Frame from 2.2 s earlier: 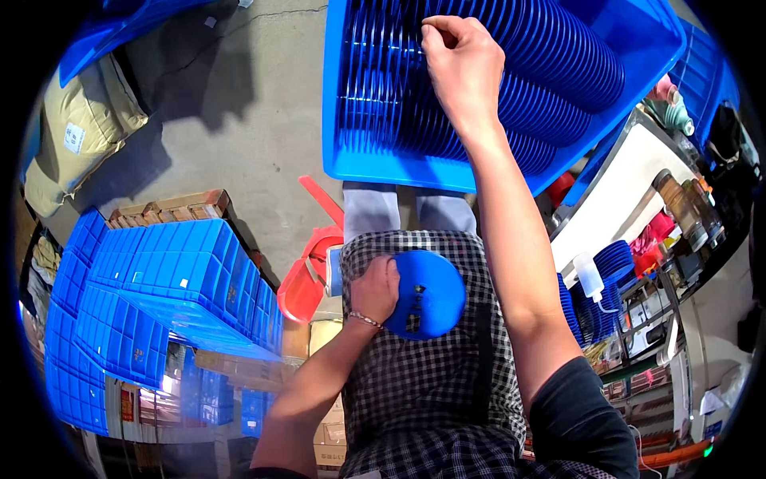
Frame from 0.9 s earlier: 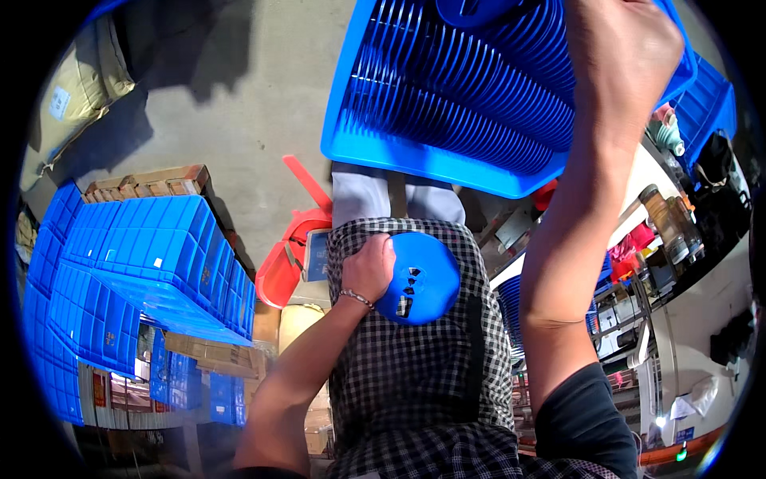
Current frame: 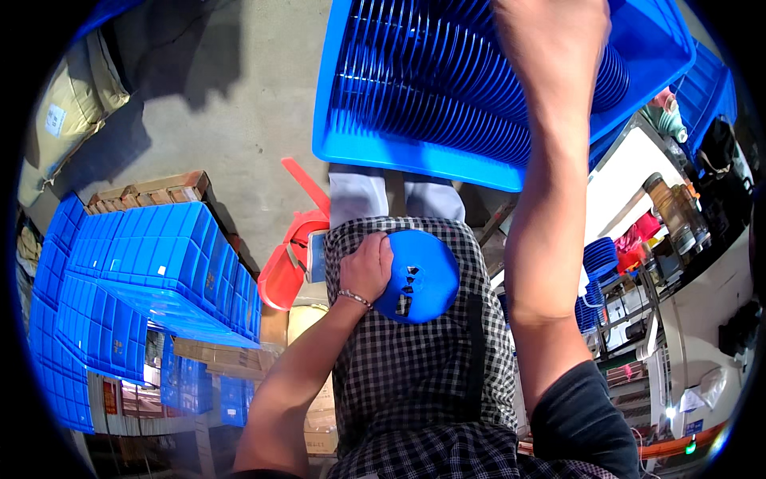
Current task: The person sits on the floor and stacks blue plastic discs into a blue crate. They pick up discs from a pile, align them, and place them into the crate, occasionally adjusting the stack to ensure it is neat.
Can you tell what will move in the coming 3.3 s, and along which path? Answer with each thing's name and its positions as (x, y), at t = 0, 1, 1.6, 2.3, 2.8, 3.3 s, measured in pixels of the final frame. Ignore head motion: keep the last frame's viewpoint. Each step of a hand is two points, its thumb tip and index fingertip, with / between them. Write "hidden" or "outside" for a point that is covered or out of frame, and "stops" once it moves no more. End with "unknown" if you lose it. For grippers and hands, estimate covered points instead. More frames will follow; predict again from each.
blue plastic disc: (415, 277) (461, 316) (416, 294) (423, 299) (393, 287) (413, 275)
left hand: (387, 242)/(384, 235) (480, 266)/(471, 270) (451, 259)/(439, 261) (458, 265)/(447, 265) (447, 258)/(427, 266) (461, 238)/(432, 242)
right hand: outside (496, 126)/(495, 125) outside (530, 77)/(528, 74) unknown

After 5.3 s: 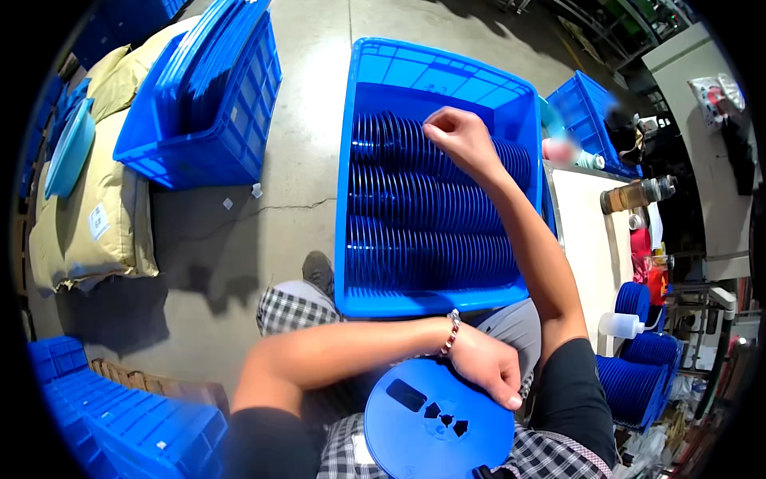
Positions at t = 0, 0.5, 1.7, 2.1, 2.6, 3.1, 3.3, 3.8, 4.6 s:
blue plastic disc: (440, 422) (419, 417) (413, 422) stops
blue plastic disc: hidden (398, 143) (399, 128) (403, 132) (397, 125) (395, 145) hidden hidden hidden
left hand: (520, 409)/(483, 403) (501, 412)/(492, 413) (495, 417)/(501, 411) (496, 418)/(498, 410) (499, 418)/(488, 410) (497, 418)/(490, 410) (500, 416)/(483, 409) (501, 416)/(484, 409) (498, 417)/(492, 411)
right hand: (428, 128)/(428, 128) (395, 120)/(407, 118) (395, 93)/(406, 90) (397, 101)/(407, 97) (394, 91)/(405, 88) (402, 122)/(399, 118) (393, 119)/(402, 123) (376, 117)/(376, 107) (379, 117)/(381, 110)

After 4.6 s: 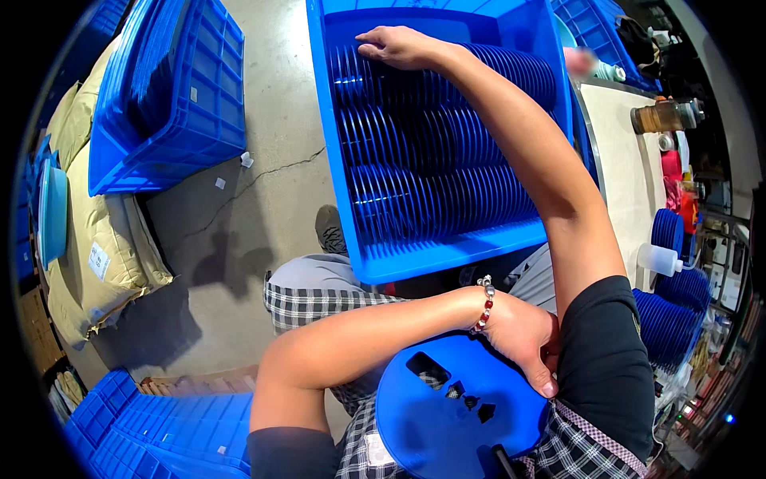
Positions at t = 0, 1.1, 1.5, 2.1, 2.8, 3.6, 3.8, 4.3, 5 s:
blue plastic disc: (463, 407) (461, 406) (459, 408) (460, 409) (458, 408) (458, 408) (457, 408) (476, 388) (493, 53)
blue plastic disc: hidden (356, 86) (346, 65) (358, 83) hidden hidden hidden hidden hidden
blue plastic disc: hidden hidden hidden hidden (338, 89) (333, 75) (334, 85) hidden hidden
left hand: (548, 398)/(540, 380) (546, 400)/(550, 380) (544, 405)/(558, 380) (544, 406)/(558, 382) (544, 404)/(554, 379) (544, 406)/(557, 385) (543, 406)/(555, 386) (569, 330)/(542, 326) (390, 78)/(320, 74)
right hand: (354, 49)/(355, 40) (351, 60)/(353, 46) (340, 18)/(343, 15) (354, 49)/(361, 47) (338, 58)/(335, 53) (321, 22)/(324, 23) (333, 55)/(335, 51) (419, 17)/(438, 34) (562, 29)/(549, 41)

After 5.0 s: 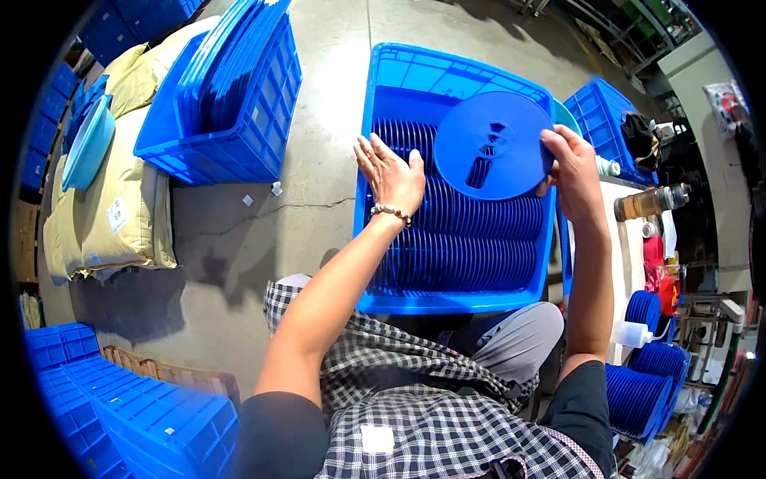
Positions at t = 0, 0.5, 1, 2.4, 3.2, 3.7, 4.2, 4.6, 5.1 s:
blue plastic disc: (493, 146) (435, 113) (389, 124) (376, 157) hidden hidden hidden hidden hidden
left hand: (419, 153)/(368, 135) (427, 168)/(388, 141) (441, 185)/(405, 150) (449, 184)/(410, 144) (392, 146)/(368, 116) (390, 118)/(385, 105) (498, 148)/(476, 134) (529, 158)/(521, 144) (496, 190)/(513, 168)
right hand: (544, 131)/(535, 140) (456, 79)/(459, 98) (395, 88)/(404, 107) (357, 115)/(386, 138) (517, 194)/(505, 197) (482, 227)/(481, 229) (442, 257)/(449, 249) (447, 259)/(447, 250) (450, 262)/(456, 251)

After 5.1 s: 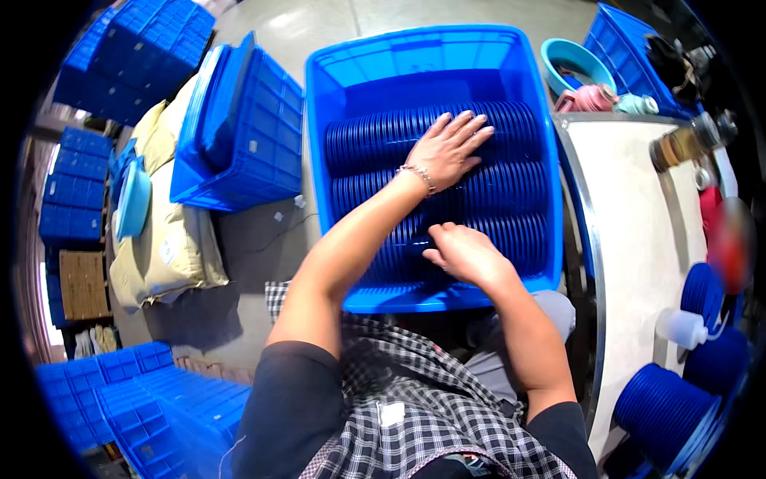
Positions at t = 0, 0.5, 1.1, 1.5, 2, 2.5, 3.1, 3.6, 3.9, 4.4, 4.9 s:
left hand: (475, 161)/(487, 130) (349, 158)/(333, 133) (389, 233)/(347, 203) (389, 261)/(352, 224) (383, 225)/(344, 194) (399, 268)/(361, 231) (394, 235)/(351, 202) (399, 258)/(359, 222) (420, 312)/(403, 272) (435, 353)/(438, 331) (436, 351)/(440, 339)
right hand: (427, 256)/(436, 241) (419, 256)/(431, 242) (421, 268)/(435, 254) (418, 264)/(432, 252) (404, 234)/(408, 186) (407, 268)/(416, 207) unknown

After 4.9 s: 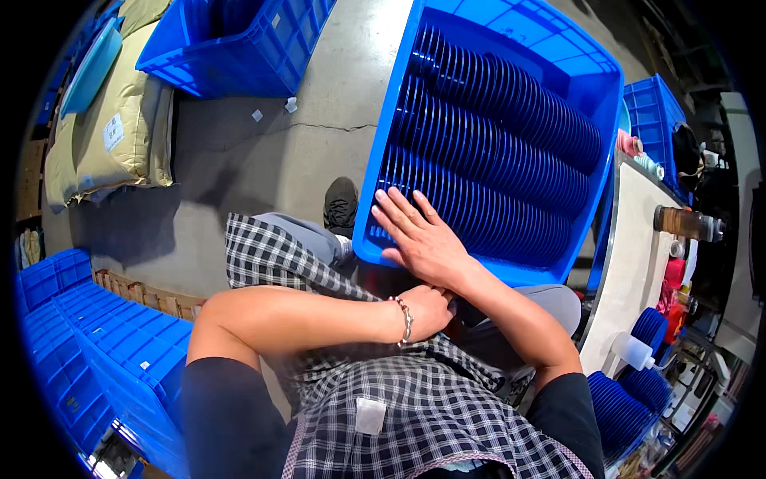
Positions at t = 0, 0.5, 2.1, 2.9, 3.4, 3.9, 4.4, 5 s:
left hand: (436, 318)/(438, 305) (446, 305)/(447, 291) (448, 296)/(451, 284) (444, 291)/(450, 279) (445, 291)/(461, 277) (437, 296)/(453, 275) (437, 297)/(448, 279) (468, 296)/(480, 281)
right hand: (385, 253)/(376, 208) (390, 181)/(397, 134) (414, 57)/(421, 34) (472, 41)/(485, 42) (398, 165)/(434, 127) (505, 143)/(520, 115) (476, 121)/(531, 128) (467, 200)/(463, 184)

